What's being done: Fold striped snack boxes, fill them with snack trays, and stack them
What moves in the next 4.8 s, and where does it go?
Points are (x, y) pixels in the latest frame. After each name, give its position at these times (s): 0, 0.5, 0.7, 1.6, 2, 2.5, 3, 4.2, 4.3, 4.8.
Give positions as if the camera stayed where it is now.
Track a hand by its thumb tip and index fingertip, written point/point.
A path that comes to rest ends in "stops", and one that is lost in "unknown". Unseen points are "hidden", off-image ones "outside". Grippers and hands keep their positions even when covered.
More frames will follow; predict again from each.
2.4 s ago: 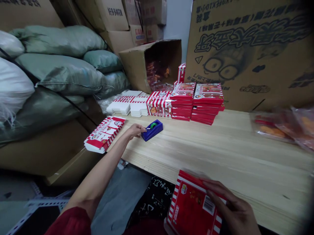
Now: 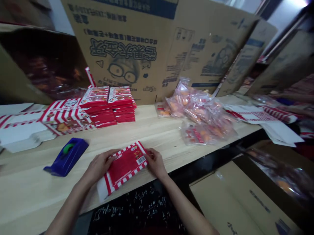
red striped snack box: (124, 168) (122, 161) (123, 156) (120, 161) (127, 165) (129, 168) (130, 164) (128, 167) (125, 170) (107, 179)
snack tray in clear wrapper: (197, 135) (198, 132) (178, 137) (47, 221) (65, 214) (62, 216) (57, 204) (80, 184) (78, 186) (87, 171)
left hand: (115, 155)/(120, 151) (111, 153)/(112, 143) (132, 158)/(132, 142) (44, 226)/(32, 226) (60, 222)/(69, 202) (62, 220)/(76, 199) (53, 205)/(56, 198) (77, 178)/(76, 169) (81, 179)/(82, 172) (96, 192)/(76, 168)
right hand: (142, 153)/(141, 152) (193, 140)/(189, 133) (176, 147)/(172, 142) (124, 177)/(105, 155) (127, 185)/(109, 157) (127, 186)/(111, 158) (127, 181)/(115, 154) (124, 184)/(115, 154) (120, 190)/(110, 157) (104, 195)/(125, 150)

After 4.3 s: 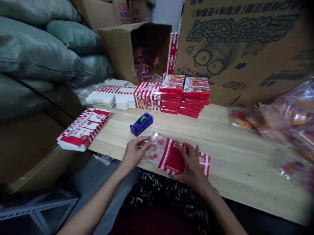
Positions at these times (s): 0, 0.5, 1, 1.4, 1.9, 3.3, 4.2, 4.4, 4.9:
red striped snack box: (184, 159) (179, 159) (172, 197) (172, 201) (173, 197) (176, 203) (176, 203) (175, 202) (174, 199)
snack tray in clear wrapper: (154, 149) (180, 143) (176, 164) (174, 178) (175, 180) (177, 181) hidden hidden hidden
left hand: (152, 145)/(151, 139) (171, 164)/(158, 136) (166, 180)/(164, 163) (166, 184)/(168, 179) (162, 170)/(167, 171) (165, 178)/(172, 175) (172, 177)/(179, 177) (174, 175)/(182, 172) (172, 174)/(177, 174)
right hand: (172, 171)/(177, 141) (169, 169)/(205, 144) (189, 182)/(186, 170) (185, 185)/(182, 185) (186, 187)/(184, 186) (191, 185)/(189, 182) (187, 184)/(183, 183) (184, 180)/(179, 174) (181, 178)/(177, 175)

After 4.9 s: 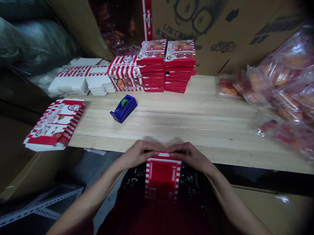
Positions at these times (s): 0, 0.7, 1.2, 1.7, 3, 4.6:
red striped snack box: (163, 176) (163, 182) (162, 179) hidden (177, 131) (150, 44)
red striped snack box: (55, 123) (55, 123) (55, 123) (55, 123) (55, 123) (111, 121)
left hand: (159, 154)/(165, 154) (156, 165)/(165, 156) (116, 114)/(114, 111) (118, 109)/(116, 112) (176, 126)/(162, 108) (111, 131)/(117, 125)
right hand: (169, 157)/(165, 154) (176, 168)/(166, 158) (171, 165)/(164, 160) unknown

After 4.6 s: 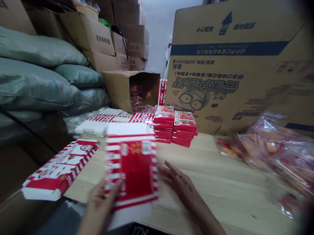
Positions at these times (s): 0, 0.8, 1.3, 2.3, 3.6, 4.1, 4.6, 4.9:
red striped snack box: (132, 173) (193, 232) (191, 234) outside outside outside outside outside
left hand: (134, 186)/(134, 177) (170, 217)/(164, 195) outside/(180, 226) (165, 211)/(166, 213) (167, 208)/(164, 192) (170, 211)/(177, 209) (177, 218)/(181, 210) (177, 214)/(182, 210)
right hand: (172, 175)/(166, 163) (201, 233)/(194, 219) outside/(188, 224) outside/(191, 228) (200, 222)/(200, 218) (197, 221)/(191, 215) (200, 231)/(189, 217) (197, 220)/(186, 215)

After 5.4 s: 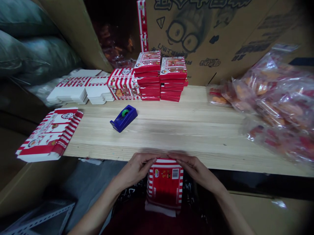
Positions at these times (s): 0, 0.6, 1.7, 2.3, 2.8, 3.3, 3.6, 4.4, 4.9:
red striped snack box: (165, 185) (165, 188) hidden (162, 142) (170, 146) (162, 139) (160, 137) (159, 127) (160, 136)
snack tray in clear wrapper: (276, 137) (276, 137) (276, 137) (276, 137) (276, 137) (276, 137) (293, 140) (190, 148) (100, 149)
left hand: (157, 161)/(166, 157) (148, 160)/(156, 152) (114, 125)/(112, 130) (165, 133)/(142, 113) (159, 135)/(156, 128) (158, 126)/(158, 126) (153, 125)/(153, 120) (188, 140)/(185, 128) (93, 150)/(83, 144)

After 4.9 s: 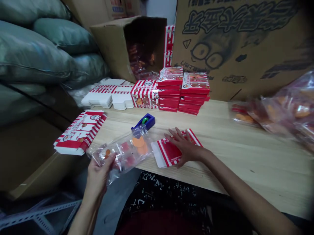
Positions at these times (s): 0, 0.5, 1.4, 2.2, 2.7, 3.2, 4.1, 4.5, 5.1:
red striped snack box: (177, 148) (181, 155) (188, 161) (179, 158) (178, 147) (179, 197) (177, 203) (173, 198) (175, 204)
snack tray in clear wrapper: (123, 153) (137, 164) (147, 159) (150, 150) (177, 142) (186, 186) (181, 187) (178, 180) (180, 184)
left hand: (117, 153)/(107, 145) (133, 160)/(135, 151) (147, 154)/(150, 146) (148, 148)/(148, 141) (167, 157)/(157, 132) (167, 175)/(167, 164) (163, 176)/(170, 178) (165, 178)/(165, 175) (165, 184)/(174, 180)
right hand: (178, 165)/(165, 135) (175, 170)/(167, 139) (176, 173)/(170, 143) (167, 169)/(167, 139) (168, 163)/(197, 132) (206, 182)/(189, 171) (191, 190)/(192, 186) (194, 181)/(182, 178) (195, 189)/(188, 184)

